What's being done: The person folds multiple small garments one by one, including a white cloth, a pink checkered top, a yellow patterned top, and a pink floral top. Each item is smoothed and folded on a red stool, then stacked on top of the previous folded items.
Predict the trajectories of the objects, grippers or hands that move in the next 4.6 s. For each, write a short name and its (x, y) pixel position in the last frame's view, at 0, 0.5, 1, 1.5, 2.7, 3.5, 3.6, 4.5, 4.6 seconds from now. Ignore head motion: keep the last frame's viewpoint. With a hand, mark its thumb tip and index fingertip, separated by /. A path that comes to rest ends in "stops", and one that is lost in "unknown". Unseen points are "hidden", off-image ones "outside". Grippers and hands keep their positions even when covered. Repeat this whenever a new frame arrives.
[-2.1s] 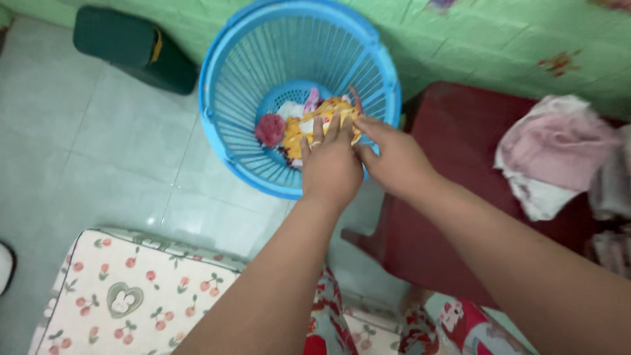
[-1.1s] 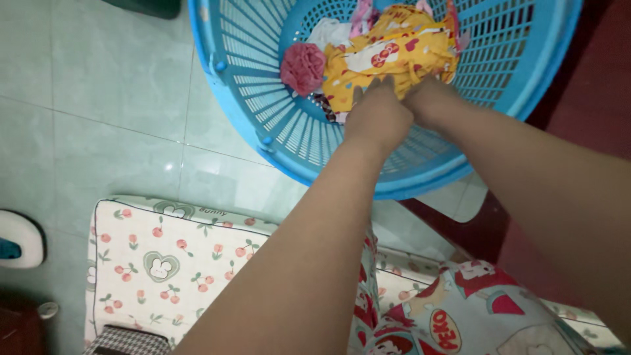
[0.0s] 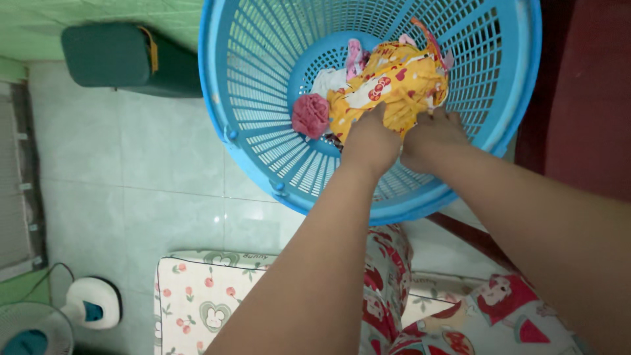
yellow Hello Kitty patterned top: (392, 87) (385, 88) (409, 106) (433, 92) hidden hidden hidden hidden hidden
left hand: (389, 135)/(379, 106) (386, 130)/(375, 96) (371, 83)/(367, 78) (381, 76)/(383, 50) unknown
right hand: (408, 155)/(416, 144) (389, 132)/(391, 127) (381, 85)/(371, 96) (450, 91)/(393, 54) unknown

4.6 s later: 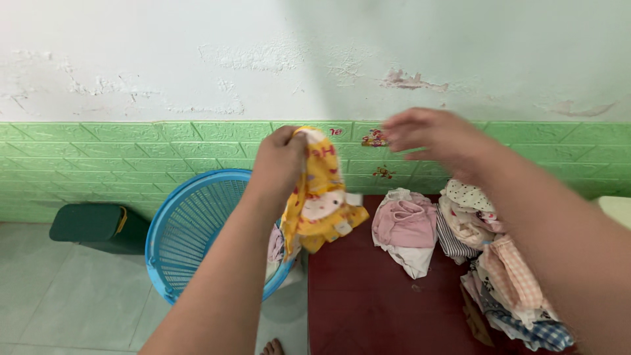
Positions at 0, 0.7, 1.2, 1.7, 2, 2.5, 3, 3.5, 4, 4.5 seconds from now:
yellow Hello Kitty patterned top: (319, 195) (327, 180) (375, 143) (366, 257) (368, 283) (368, 258) (367, 248) (366, 250) (341, 255) (323, 246)
left hand: (302, 137)/(314, 140) (312, 92)/(314, 95) (310, 134)/(314, 122) (319, 329)/(330, 318) outside (327, 242)/(322, 233) (336, 293)/(332, 270) (336, 293)/(334, 274) (322, 261)/(328, 265) (315, 276)/(300, 278)
right hand: (395, 138)/(389, 127) (368, 147)/(371, 142) (445, 115)/(439, 106) (419, 342)/(406, 331) outside (405, 227)/(409, 218) (384, 275)/(387, 257) (409, 273)/(416, 276) (350, 264)/(356, 244) (337, 277)/(335, 272)

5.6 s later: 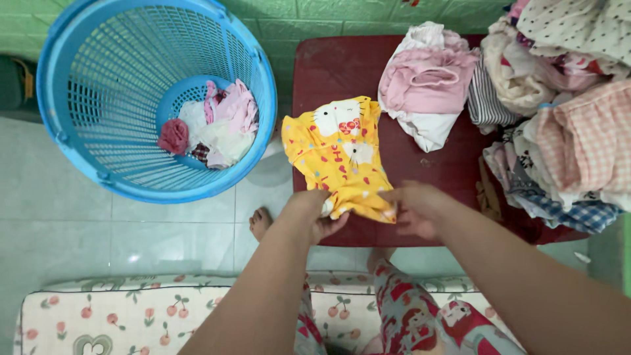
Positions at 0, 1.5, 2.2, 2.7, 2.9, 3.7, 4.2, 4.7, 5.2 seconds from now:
yellow Hello Kitty patterned top: (340, 158) (339, 151) (419, 139) outside outside outside outside (591, 145) (599, 146)
left hand: (330, 192)/(336, 192) (324, 142)/(291, 146) (404, 109)/(400, 123) outside outside outside outside (612, 188)/(602, 131) (614, 189)/(602, 132)
right hand: (380, 195)/(396, 185) (365, 151)/(366, 148) (479, 113)/(450, 114) outside outside outside outside (613, 171)/outside (617, 170)/outside

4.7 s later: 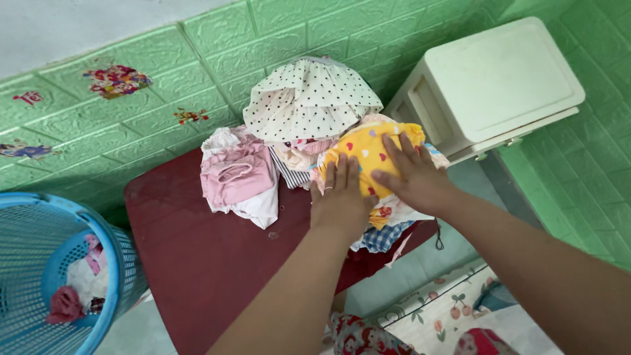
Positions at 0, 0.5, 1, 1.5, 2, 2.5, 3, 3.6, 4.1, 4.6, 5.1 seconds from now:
pink top with cream ruffle: (95, 278) (95, 278) (95, 278) (95, 278) (95, 278) (95, 278) (95, 278) (123, 250) (112, 255) (82, 279) outside
left hand: (375, 199)/(351, 158) (377, 197)/(353, 157) (365, 183)/(339, 133) (190, 194)/(154, 145) (47, 317)/(5, 288) (28, 349)/outside (61, 313)/(42, 298) (109, 295)/(104, 285) (106, 294)/(106, 286) (98, 297)/(86, 291) outside
right hand: (379, 180)/(389, 142) (372, 182)/(391, 136) (361, 153)/(366, 110) (165, 179)/(133, 136) (21, 321)/outside outside (59, 321)/(48, 302) (157, 284)/(157, 273) (141, 295)/(148, 270) (91, 311)/(97, 303) outside

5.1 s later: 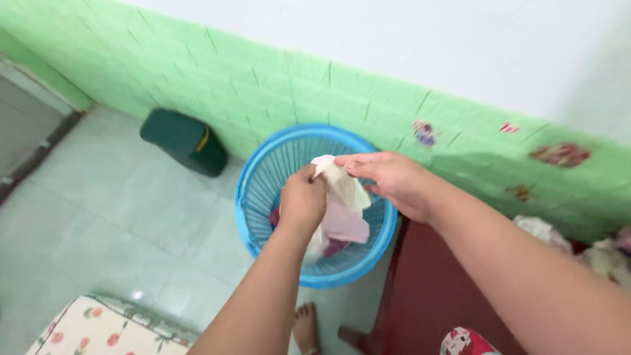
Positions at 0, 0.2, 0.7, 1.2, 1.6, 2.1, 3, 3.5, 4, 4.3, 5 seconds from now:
pink top with cream ruffle: (340, 205) (359, 208) (537, 216) outside outside outside (586, 277) outside (575, 296) outside outside
left hand: (320, 176)/(321, 168) (336, 152)/(342, 148) (526, 175)/(523, 105) outside (609, 189)/(614, 185) outside (583, 213)/(588, 195) outside (558, 241)/(556, 230) outside outside
right hand: (348, 167)/(332, 164) (383, 164)/(375, 141) outside/(583, 127) outside outside outside outside outside outside outside outside

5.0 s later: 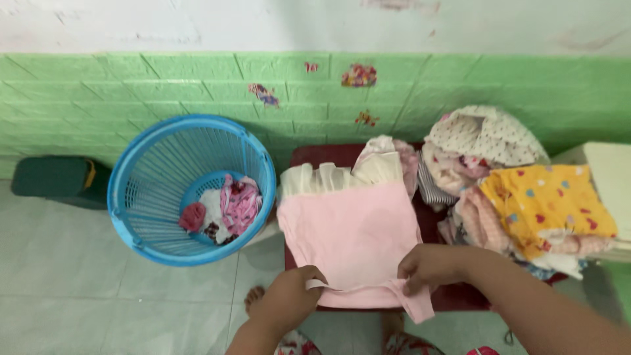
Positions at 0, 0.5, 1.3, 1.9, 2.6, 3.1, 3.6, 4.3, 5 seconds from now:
pink top with cream ruffle: (350, 232) (350, 243) (341, 226) (349, 219) (326, 221) (315, 226) (322, 230) (315, 230) (316, 204)
left hand: (316, 292)/(322, 285) (314, 237)/(311, 232) (323, 268)/(322, 247) (371, 233)/(362, 226) (314, 236)/(312, 239) (308, 251)/(296, 218) (323, 228)/(313, 196) (332, 291)/(324, 242) (301, 195)/(300, 186)
right hand: (408, 293)/(407, 290) (390, 238)/(392, 229) (383, 247)/(385, 234) (398, 226)/(401, 224) (328, 277)/(315, 256) (341, 244)/(336, 238) (343, 249)/(360, 242) (351, 245)/(351, 251) (330, 215)/(323, 194)

